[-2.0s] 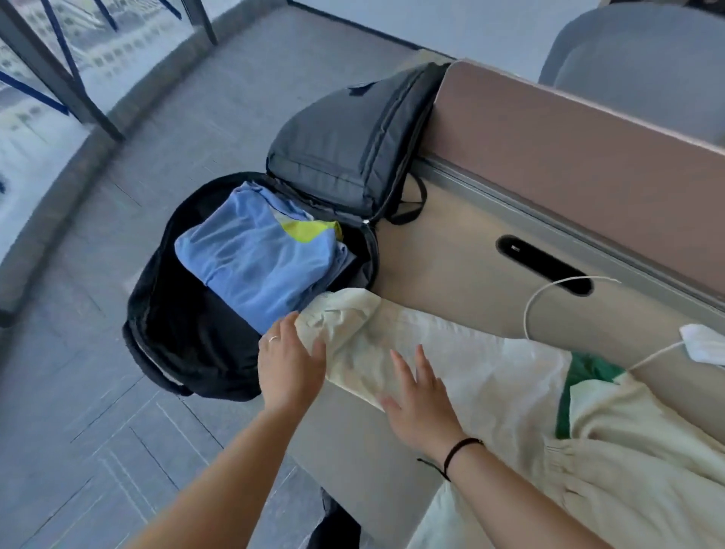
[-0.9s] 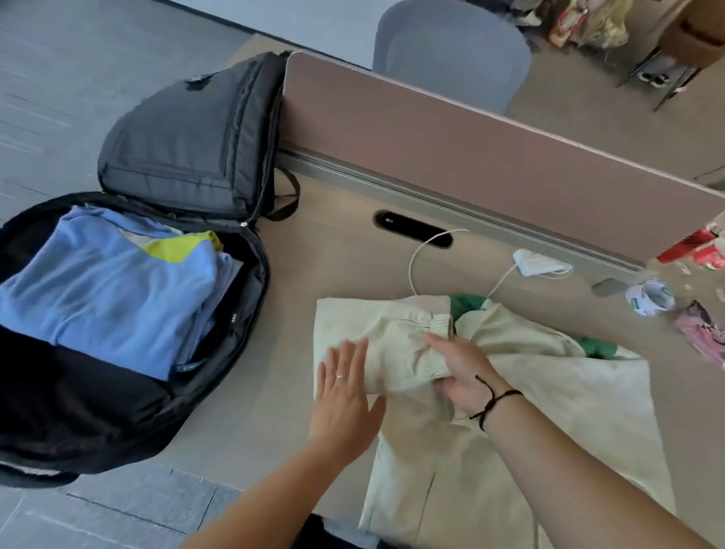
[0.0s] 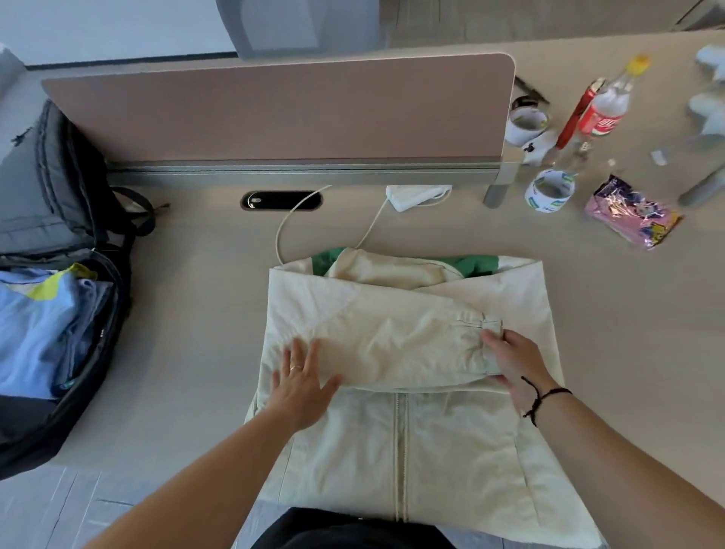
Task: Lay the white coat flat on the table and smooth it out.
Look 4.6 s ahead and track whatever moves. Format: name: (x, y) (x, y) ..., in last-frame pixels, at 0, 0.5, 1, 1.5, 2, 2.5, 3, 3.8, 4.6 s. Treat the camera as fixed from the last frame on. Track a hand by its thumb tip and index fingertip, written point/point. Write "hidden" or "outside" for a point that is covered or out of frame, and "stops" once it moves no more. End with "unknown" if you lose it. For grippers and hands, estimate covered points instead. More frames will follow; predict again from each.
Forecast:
white and green coat: (408, 385) (401, 381) (402, 374) (390, 328) (387, 338) (386, 347) (386, 347) (383, 366) (395, 349)
left hand: (341, 374)/(314, 337) (384, 369)/(376, 328) (384, 358)/(373, 321) (375, 293)/(366, 258) (351, 409)/(354, 366) (360, 510)/(360, 457) (298, 512)/(345, 477) (254, 518)/(315, 498) (302, 262)/(335, 250)
right hand: (481, 333)/(477, 333) (429, 365)/(439, 334) (418, 363)/(431, 333) (404, 298)/(419, 272) (393, 442)/(410, 406) (396, 525)/(403, 454) (426, 522)/(408, 481) (453, 533)/(410, 507) (479, 293)/(442, 270)

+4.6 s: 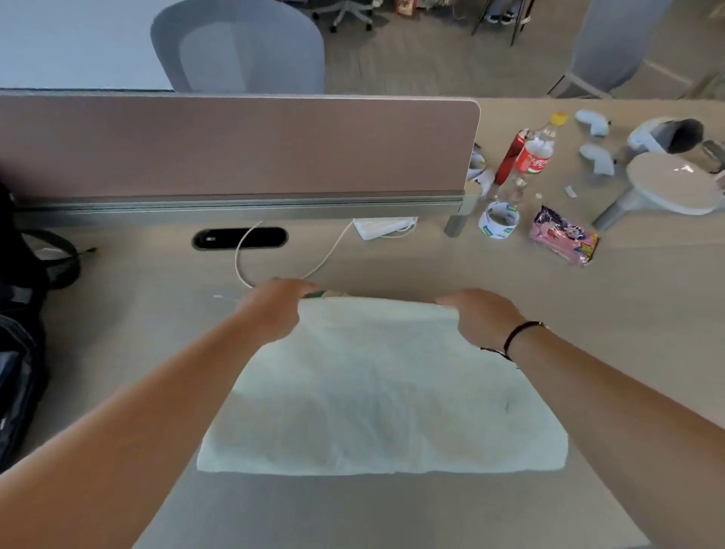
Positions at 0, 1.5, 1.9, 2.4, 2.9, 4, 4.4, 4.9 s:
white and green coat: (383, 385) (377, 388) (378, 390) (379, 390) (357, 397) (317, 413) stops
left hand: (287, 301)/(320, 285) (377, 390)/(371, 354) (296, 404)/(281, 365) (301, 397)/(281, 366) (365, 461)/(356, 423) (441, 511)/(407, 459) (472, 540)/(424, 505) outside/(414, 514)
right hand: (471, 315)/(430, 297) (403, 381)/(403, 348) (479, 402)/(486, 370) (488, 413)/(500, 378) (443, 491)/(458, 446) (476, 444)/(452, 397) (491, 474)/(444, 439) (482, 479)/(429, 437)

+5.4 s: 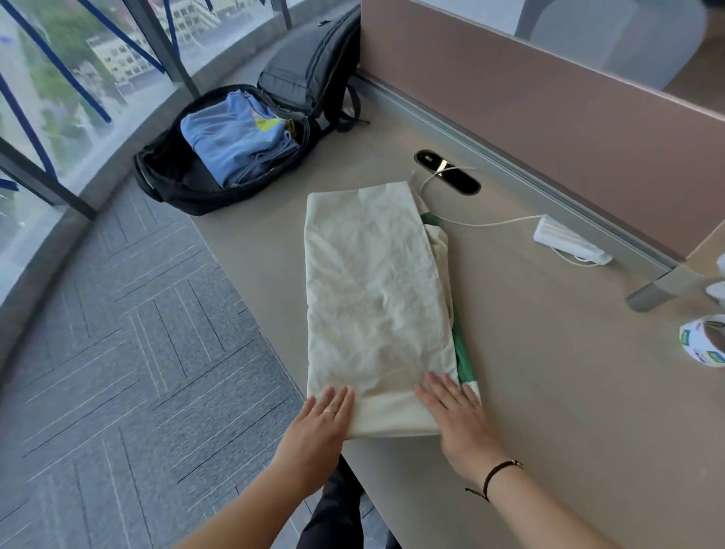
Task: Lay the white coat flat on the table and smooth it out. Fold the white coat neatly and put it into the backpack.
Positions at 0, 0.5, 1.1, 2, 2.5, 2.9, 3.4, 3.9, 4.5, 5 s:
white and green coat: (379, 306) (385, 334) (389, 311) (386, 313) (392, 316) (393, 318) (403, 325) (456, 379) (458, 393) (406, 385)
left hand: (320, 456)/(343, 401) (309, 420)/(366, 380) (325, 219)/(341, 195) (379, 299)/(368, 276) (392, 319)/(377, 276) (383, 354)/(372, 320) (406, 360)/(387, 318) (422, 329)/(408, 286) (400, 359)/(442, 329) (333, 356)/(366, 325)
right hand: (459, 428)/(420, 378) (476, 449)/(466, 462) (424, 249)/(434, 252) (386, 306)/(403, 279) (393, 315)/(415, 285) (391, 355)/(410, 324) (416, 362)/(425, 324) (488, 397)/(527, 379) (501, 408)/(529, 383) (454, 380)/(468, 345)

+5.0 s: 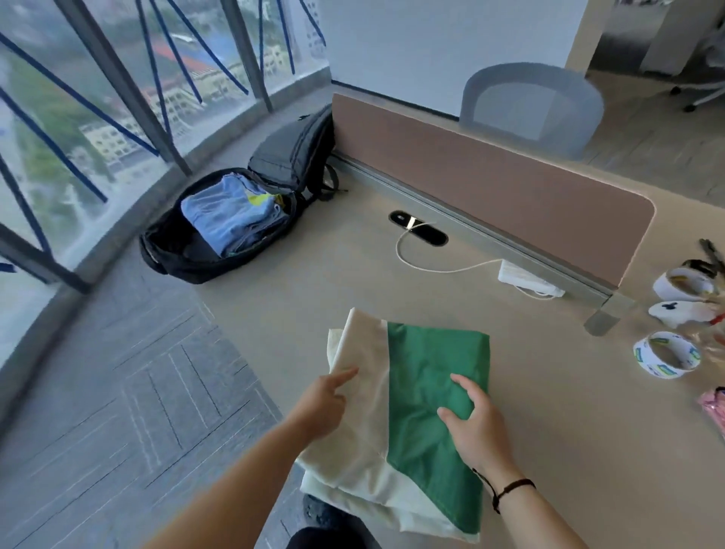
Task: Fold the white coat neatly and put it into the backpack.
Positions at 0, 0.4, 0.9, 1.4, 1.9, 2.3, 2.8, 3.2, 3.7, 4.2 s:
white and green coat: (399, 421) (291, 353) (176, 257) (180, 194) (199, 184) (195, 189) (201, 195) (211, 202) (202, 196) (202, 196)
left hand: (332, 401)/(359, 370) (239, 345)/(266, 309) (147, 250)/(178, 227) (158, 185)/(185, 173) (193, 180)/(216, 172) (184, 194)/(207, 184) (219, 203)/(235, 189) (226, 208)/(241, 193) (218, 211)/(236, 205) (110, 270)/(136, 275)
right hand: (440, 412)/(449, 379) (335, 337)/(343, 306) (221, 251)/(232, 229) (216, 193)/(225, 178) (234, 200)/(242, 189) (240, 215)/(248, 206) (228, 199)/(254, 195) (237, 208)/(260, 205) (215, 221)/(234, 222) (58, 288)/(66, 290)

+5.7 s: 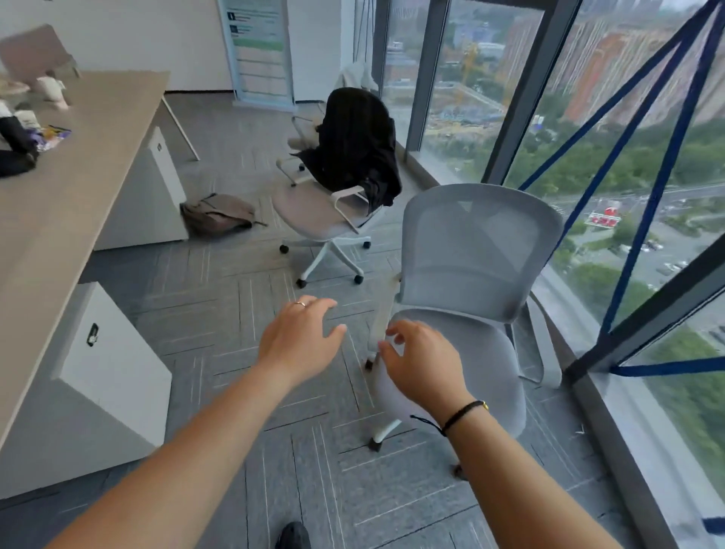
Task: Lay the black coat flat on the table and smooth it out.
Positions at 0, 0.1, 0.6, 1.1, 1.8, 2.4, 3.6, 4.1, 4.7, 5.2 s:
grey mesh-back office chair: (462, 323) (462, 323) (462, 323) (462, 323) (462, 323) (462, 323) (464, 296) (461, 314) (422, 368) (314, 408)
left hand: (342, 320)/(334, 298) (333, 281)/(327, 264) (338, 179)/(336, 170) (381, 141)/(382, 137) (463, 134)/(473, 134) (537, 172)/(555, 178) (494, 183)/(513, 201) (500, 211)/(524, 223) (485, 276)/(500, 312) (372, 329)/(389, 372)
right hand: (380, 339)/(384, 331) (368, 295)/(374, 291) (353, 184)/(359, 186) (396, 144)/(401, 151) (464, 142)/(471, 150) (527, 173)/(533, 181) (475, 185)/(451, 189) (479, 209)/(451, 209) (462, 266)/(433, 263) (351, 310)/(322, 310)

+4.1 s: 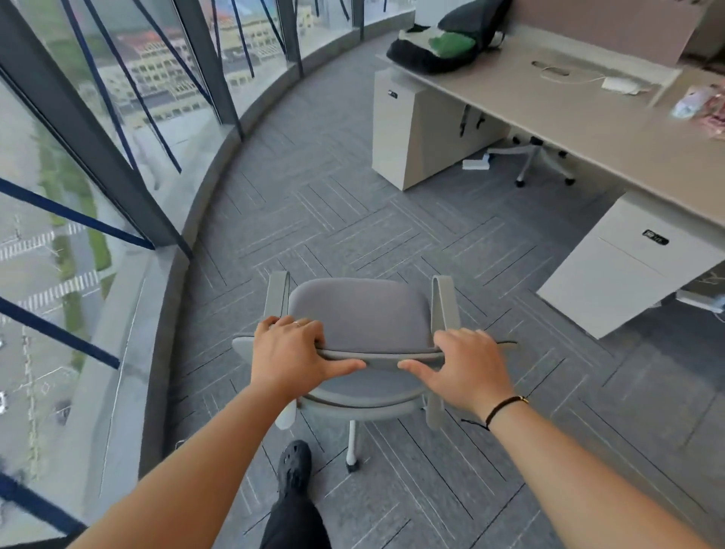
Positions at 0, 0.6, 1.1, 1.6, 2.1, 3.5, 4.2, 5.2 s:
grey mesh-back office chair: (362, 351) (392, 248) (457, 190) (479, 145) (485, 100) (469, 45) (503, 33) hidden
left hand: (362, 358)/(313, 352) (376, 217)/(353, 210) (451, 153)/(426, 150) (479, 105)/(461, 111) (485, 65)/(471, 77) (493, 50)/(496, 53) (581, 77)/(579, 87) outside
right hand: (402, 360)/(450, 364) (402, 226)/(433, 239) (475, 159)/(497, 177) (498, 110)/(513, 130) (498, 71)/(509, 92) (489, 57)/(506, 56) (574, 86)/(594, 96) outside

